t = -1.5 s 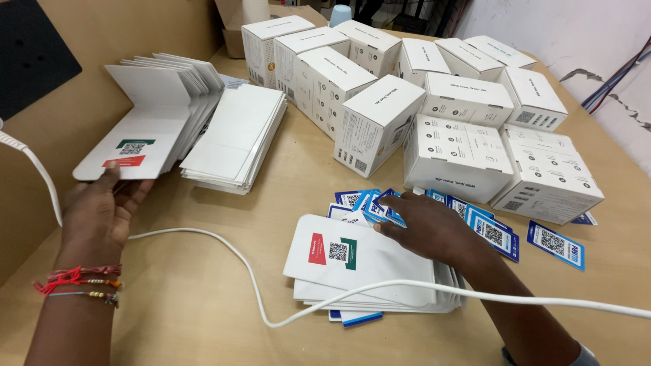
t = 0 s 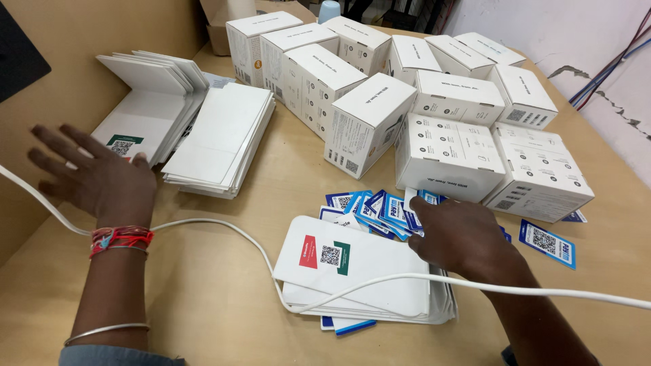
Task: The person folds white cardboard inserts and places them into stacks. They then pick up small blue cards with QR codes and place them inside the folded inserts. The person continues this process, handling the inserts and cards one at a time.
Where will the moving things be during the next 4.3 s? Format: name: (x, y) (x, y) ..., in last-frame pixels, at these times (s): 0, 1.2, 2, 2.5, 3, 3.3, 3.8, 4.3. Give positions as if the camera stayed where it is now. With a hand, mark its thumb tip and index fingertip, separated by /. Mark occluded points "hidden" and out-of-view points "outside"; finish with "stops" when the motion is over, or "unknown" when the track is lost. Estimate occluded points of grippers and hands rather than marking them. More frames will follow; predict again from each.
white cardboard insert with QR sticker: (351, 264) (333, 246) (333, 247) (320, 236) (311, 188) (311, 196) (314, 193) (304, 184)
left hand: (143, 157)/(62, 125) (290, 241)/(281, 226) (289, 248)/(281, 230) (280, 223)/(276, 216) (272, 183)/(261, 181) (274, 193)/(259, 184) (272, 202)/(268, 190) (255, 192)/(248, 171)
right hand: (413, 242)/(418, 209) (417, 242)/(412, 195) (417, 275)/(397, 182) (392, 261)/(376, 173) (374, 240)/(373, 146) (368, 223)/(364, 163) (375, 219)/(377, 185) (377, 219)/(378, 156)

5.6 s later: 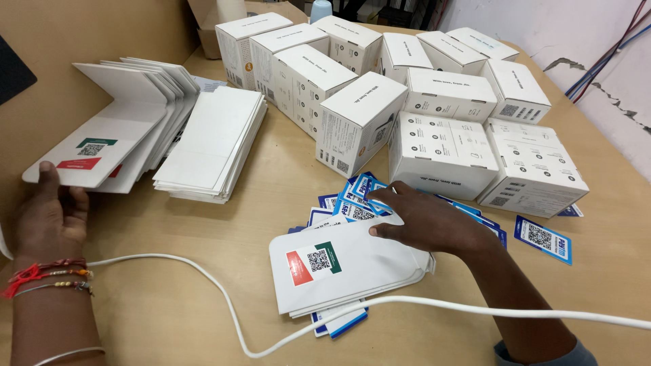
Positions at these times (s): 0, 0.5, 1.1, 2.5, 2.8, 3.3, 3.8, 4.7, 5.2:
white cardboard insert with QR sticker: (346, 261) (346, 261) (343, 259) (344, 268) (340, 255) (306, 193) (302, 207) (265, 163) (106, 154)
left hand: (46, 164)/(49, 165) (95, 163)/(83, 173) (294, 241)/(279, 234) (298, 262)/(283, 261) (298, 253)/(287, 253) (265, 205)/(260, 182) (256, 225)/(261, 200) (210, 198)/(205, 184) (71, 194)/(77, 187)
right hand: (374, 232)/(369, 192) (391, 212)/(396, 181) (389, 219)/(395, 194) (385, 205)/(389, 202) (387, 187)/(384, 183) (379, 177)/(382, 149) (368, 206)/(370, 161) (370, 186)/(378, 151) (376, 213)/(380, 187)

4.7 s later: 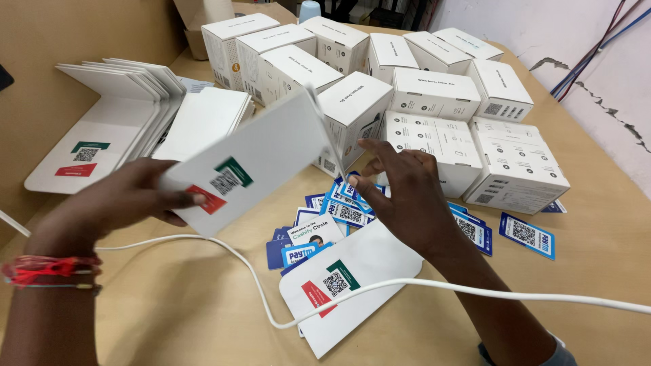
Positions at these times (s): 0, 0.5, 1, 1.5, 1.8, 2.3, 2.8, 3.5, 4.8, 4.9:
white cardboard insert with QR sticker: (252, 163) (91, 155) (65, 144) (91, 137) (80, 136) (80, 136) hidden hidden hidden hidden
white cardboard insert with QR sticker: (354, 282) (354, 282) (354, 282) (340, 266) (317, 198) (302, 171) (77, 129) (94, 138) stops
left hand: (198, 198)/(194, 185) (56, 196)/(62, 190) (17, 188)/(2, 175) (77, 181)/(59, 204) (126, 155)/(117, 183) (243, 167)/(247, 159) (22, 177)/(24, 164) (99, 174)/(2, 189) (317, 307)/(307, 235) (311, 305)/(312, 238)
right hand: (357, 184)/(364, 149) (365, 211)/(369, 185) (378, 219)/(383, 177) (395, 212)/(409, 218) (384, 182)/(387, 143) (370, 170)/(388, 130) (286, 248)/(288, 218) (311, 234)/(302, 225) (333, 241)/(327, 212) (329, 250)/(322, 216)

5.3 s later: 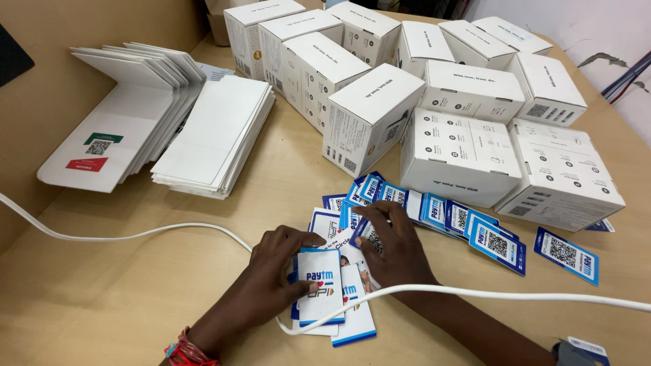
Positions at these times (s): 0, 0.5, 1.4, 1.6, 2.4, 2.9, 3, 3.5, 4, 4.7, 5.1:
bunch of blue Paytm QR cards: (319, 285) (337, 266) (262, 249) (258, 254) (296, 266) (292, 272) (293, 271) (308, 292) (309, 293) (334, 250) (335, 244)
left hand: (315, 292)/(322, 242) (325, 265)/(317, 232) (268, 219)/(267, 189) (252, 212)/(271, 214) (290, 221)/(305, 223) (288, 223)/(308, 227) (286, 222)/(313, 231) (298, 230)/(339, 240) (304, 233)/(340, 270) (319, 250)/(321, 237) (317, 254)/(319, 238)
right hand: (357, 242)/(355, 211) (360, 246)/(358, 221) (314, 334)/(304, 271) (320, 322)/(323, 270) (338, 271)/(346, 263) (306, 321)/(306, 293) (307, 318)/(306, 289) (312, 334)/(312, 253) (311, 336)/(314, 252) (329, 285)/(335, 221) (352, 241)/(356, 223)

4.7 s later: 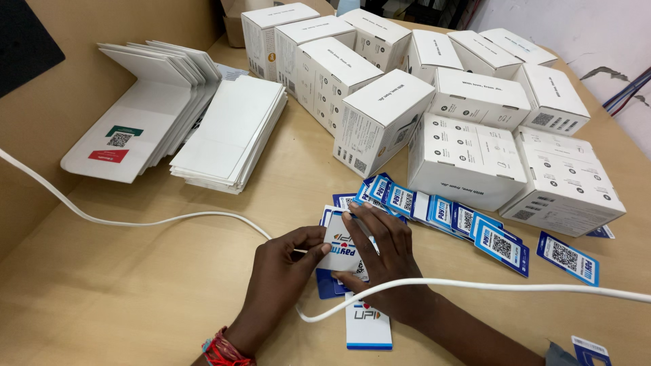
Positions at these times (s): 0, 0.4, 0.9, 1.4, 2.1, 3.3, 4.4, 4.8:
bunch of blue Paytm QR cards: (344, 246) (344, 241) (342, 236) (341, 236) (294, 160) (284, 165) stops
left hand: (327, 247)/(330, 235) (325, 251)/(327, 236) (323, 248)/(324, 233) (325, 243)/(323, 231) (269, 149)/(219, 112) (263, 149)/(215, 108) (265, 140)/(220, 97) (268, 142)/(225, 96)
right hand: (336, 282)/(346, 218) (360, 239)/(364, 223) (357, 241)/(360, 238) (354, 242)/(360, 242) (302, 170)/(301, 182) (294, 172)/(295, 182) stops

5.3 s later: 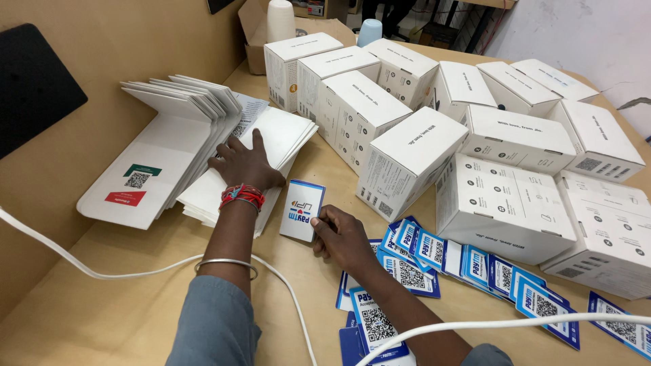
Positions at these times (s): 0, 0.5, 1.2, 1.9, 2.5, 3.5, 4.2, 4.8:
bunch of blue Paytm QR cards: (302, 210) (302, 208) (301, 208) (304, 209) (304, 210) (304, 210) (306, 228) (288, 232)
left hand: (283, 187)/(252, 131) (296, 161)/(247, 130) (273, 211)/(217, 155) (266, 239)/(218, 168) (219, 242)/(252, 170) (227, 246)/(257, 170) (286, 251)/(319, 209) outside
right hand: (313, 219)/(314, 228) (313, 218)/(313, 227) (312, 219)/(313, 229) (313, 220)/(316, 230) (314, 221)/(317, 231) (313, 222)/(316, 232) (317, 229)/(326, 203) (421, 279)/(418, 230)

